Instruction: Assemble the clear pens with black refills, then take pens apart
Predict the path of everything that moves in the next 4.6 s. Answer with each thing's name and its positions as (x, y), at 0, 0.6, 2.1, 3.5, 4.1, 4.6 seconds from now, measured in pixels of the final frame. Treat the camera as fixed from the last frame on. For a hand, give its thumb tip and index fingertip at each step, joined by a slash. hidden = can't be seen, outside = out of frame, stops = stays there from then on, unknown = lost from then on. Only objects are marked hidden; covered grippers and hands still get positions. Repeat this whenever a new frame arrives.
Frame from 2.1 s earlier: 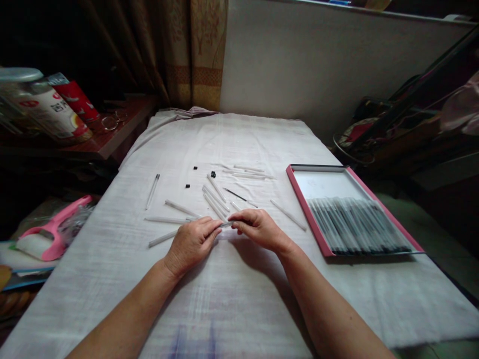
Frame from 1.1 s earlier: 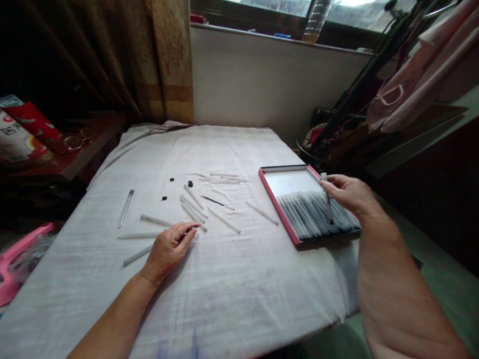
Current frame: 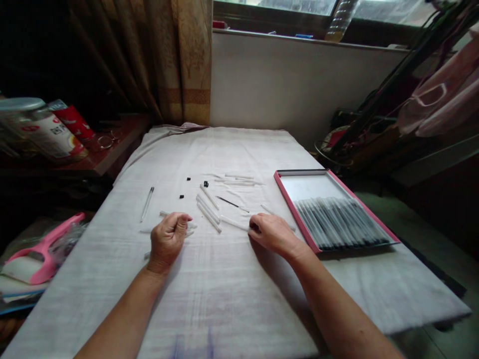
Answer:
clear pen barrel: (236, 224) (199, 224) (187, 217) (183, 204) (212, 219) (214, 219)
small black end cap: (182, 196) (182, 196) (182, 196) hidden (231, 209) (227, 215)
left hand: (188, 217)/(191, 221) (206, 226)/(208, 220) (191, 217)/(195, 210) (179, 212)/(183, 205) (206, 227)/(212, 218) (208, 229)/(214, 219)
right hand: (253, 229)/(252, 229) (233, 203)/(230, 207) (230, 184)/(225, 193) (193, 199)/(190, 198) (231, 210)/(230, 209) (227, 215)/(225, 214)

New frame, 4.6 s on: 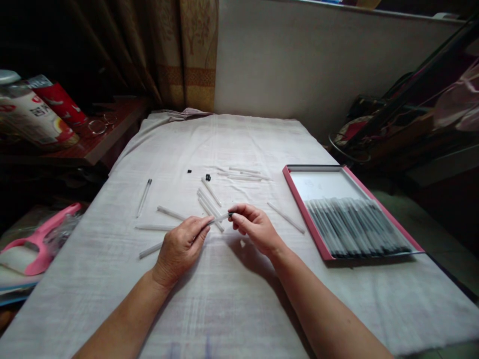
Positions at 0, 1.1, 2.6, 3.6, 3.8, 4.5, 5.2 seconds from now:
clear pen barrel: (216, 219) (226, 228) (230, 232) (232, 215) (226, 218) (221, 219) (225, 227)
left hand: (208, 230)/(215, 218) (213, 236)/(223, 225) (218, 240)/(229, 229) (183, 225)/(186, 223) (186, 228)/(189, 224) (191, 222)/(193, 217) (203, 230)/(206, 230)
right hand: (230, 216)/(228, 214) (237, 223)/(238, 230) (239, 225)/(245, 237) (251, 216)/(250, 217) (245, 219)/(244, 216) (244, 218)/(239, 218) (244, 228)/(239, 228)

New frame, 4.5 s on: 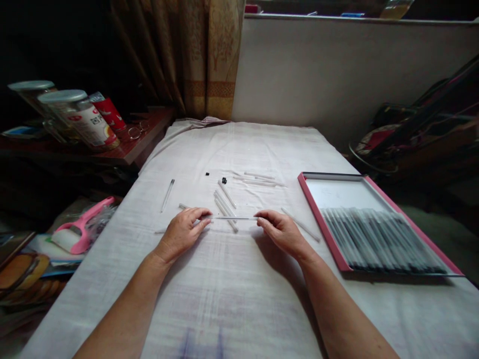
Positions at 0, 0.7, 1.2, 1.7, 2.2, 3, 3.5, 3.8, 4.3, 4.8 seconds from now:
clear pen barrel: (236, 218) (239, 226) (244, 220) (401, 210) hidden hidden hidden hidden hidden hidden
clear pen with black tip: (168, 194) (168, 194) (168, 194) (168, 194) (168, 194) (167, 192) (187, 189) (191, 189) (188, 196) hidden
bunch of clear pen barrels: (225, 205) (225, 205) (225, 205) (225, 205) (225, 205) (225, 205) (225, 205) (225, 205) (226, 194) (219, 195)
left hand: (208, 219)/(210, 215) (219, 227)/(222, 228) (223, 226)/(225, 224) (213, 218)/(213, 211) (203, 231)/(203, 218) (185, 211)/(169, 190) (184, 207)/(186, 186) (189, 203)/(197, 187) (188, 199)/(186, 198) (204, 184)/(197, 183)
right hand: (258, 220)/(253, 220) (258, 229)/(253, 229) (256, 220)/(254, 218) (408, 175)/(391, 181) (380, 203)/(375, 207) (291, 218)/(286, 214) (262, 187)/(255, 175) (259, 187)/(256, 183) (225, 202)/(235, 194) unknown

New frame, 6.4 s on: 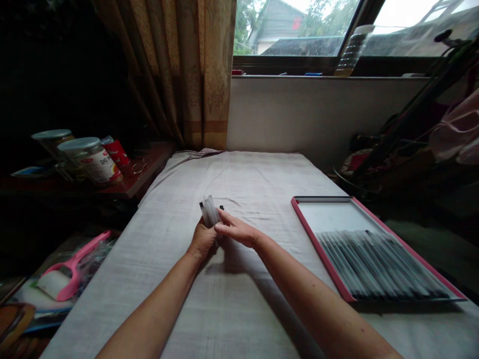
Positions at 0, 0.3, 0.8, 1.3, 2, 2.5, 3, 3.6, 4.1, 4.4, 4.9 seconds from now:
cluster of black end caps: (222, 207) (218, 205) (212, 200) (223, 196) (240, 190) (206, 180) (201, 178) stops
bunch of clear pen barrels: (210, 216) (179, 213) (170, 214) (174, 216) (186, 180) (191, 182) stops
clear pen with black refill: hidden hidden hidden hidden hidden hidden hidden hidden hidden (360, 227) (256, 226)
left hand: (226, 222)/(221, 216) (192, 217)/(186, 216) (183, 215)/(179, 214) (184, 213)/(182, 214) (190, 183)/(181, 175) (197, 195)/(188, 179) (199, 185)/(196, 176) (196, 197)/(192, 187) (209, 231)/(210, 218) (213, 236)/(214, 222) (233, 249)/(231, 234)
right hand: (212, 225)/(209, 209) (218, 207)/(218, 203) (213, 203)/(210, 204) (203, 211)/(208, 213) (240, 179)/(237, 190) (214, 172)/(205, 172) (210, 168)/(199, 169) (253, 194)/(249, 196) (351, 235)/(351, 235) (358, 231)/(351, 215) (278, 222)/(282, 222)

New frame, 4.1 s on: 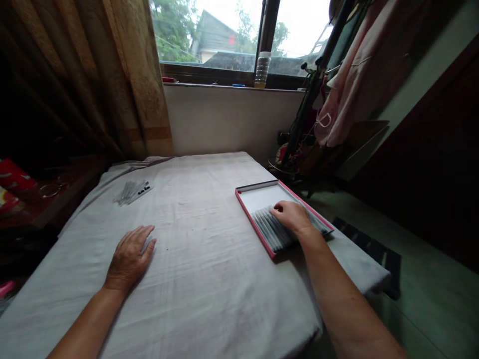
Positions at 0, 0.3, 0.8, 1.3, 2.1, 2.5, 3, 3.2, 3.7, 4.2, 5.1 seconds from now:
pink shallow box tray: (281, 216) (281, 216) (281, 216) (281, 216) (281, 216) (281, 216) (284, 218) (277, 218) (259, 216) (235, 210) (213, 197)
pile of assembled pens: (278, 229) (278, 229) (278, 229) (278, 229) (278, 229) (278, 229) (278, 229) (278, 229) (263, 226) (238, 219) (202, 216)
clear pen with black refill: hidden (275, 202) (195, 222) (185, 247) (188, 246) (179, 243) (187, 241) (191, 236) (196, 236) hidden hidden
left hand: (153, 241)/(154, 227) (157, 244)/(159, 230) (176, 250)/(176, 236) (178, 255)/(180, 249) (180, 258)/(181, 262) (173, 252)/(173, 256) (180, 247)/(181, 242) (182, 245)/(184, 237) (192, 243)/(189, 241) (199, 235)/(189, 221) (192, 223)/(172, 213)
right hand: (271, 210)/(273, 209) (273, 205)/(270, 194) (212, 213)/(218, 212) (190, 243)/(190, 242) (193, 232)/(194, 239) (231, 210)/(230, 210) (309, 203)/(310, 208) unknown

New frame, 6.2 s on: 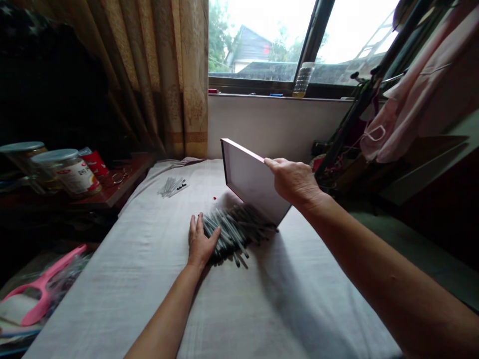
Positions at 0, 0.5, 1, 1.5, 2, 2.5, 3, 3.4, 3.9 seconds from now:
pink shallow box tray: (253, 183) (291, 193) (298, 217) (299, 215) (299, 215) (299, 215) (304, 221) (305, 226) (305, 226)
pile of assembled pens: (234, 232) (233, 232) (233, 232) (228, 234) (213, 236) (213, 237) (207, 237) (204, 239) (219, 233)
left hand: (217, 227)/(202, 214) (216, 227)/(202, 214) (215, 227)/(201, 214) (220, 231)/(202, 216) (208, 235)/(196, 217) (220, 256)/(218, 233) (210, 237)/(211, 222) (185, 234)/(175, 221) (215, 207)/(209, 201)
right hand: (279, 169)/(266, 160) (324, 183)/(315, 171) (328, 213)/(324, 204) (230, 234)/(237, 210) (215, 213)/(225, 197) (261, 213)/(261, 203) (276, 228)/(273, 230) (238, 217)/(237, 210) (240, 221)/(237, 219)

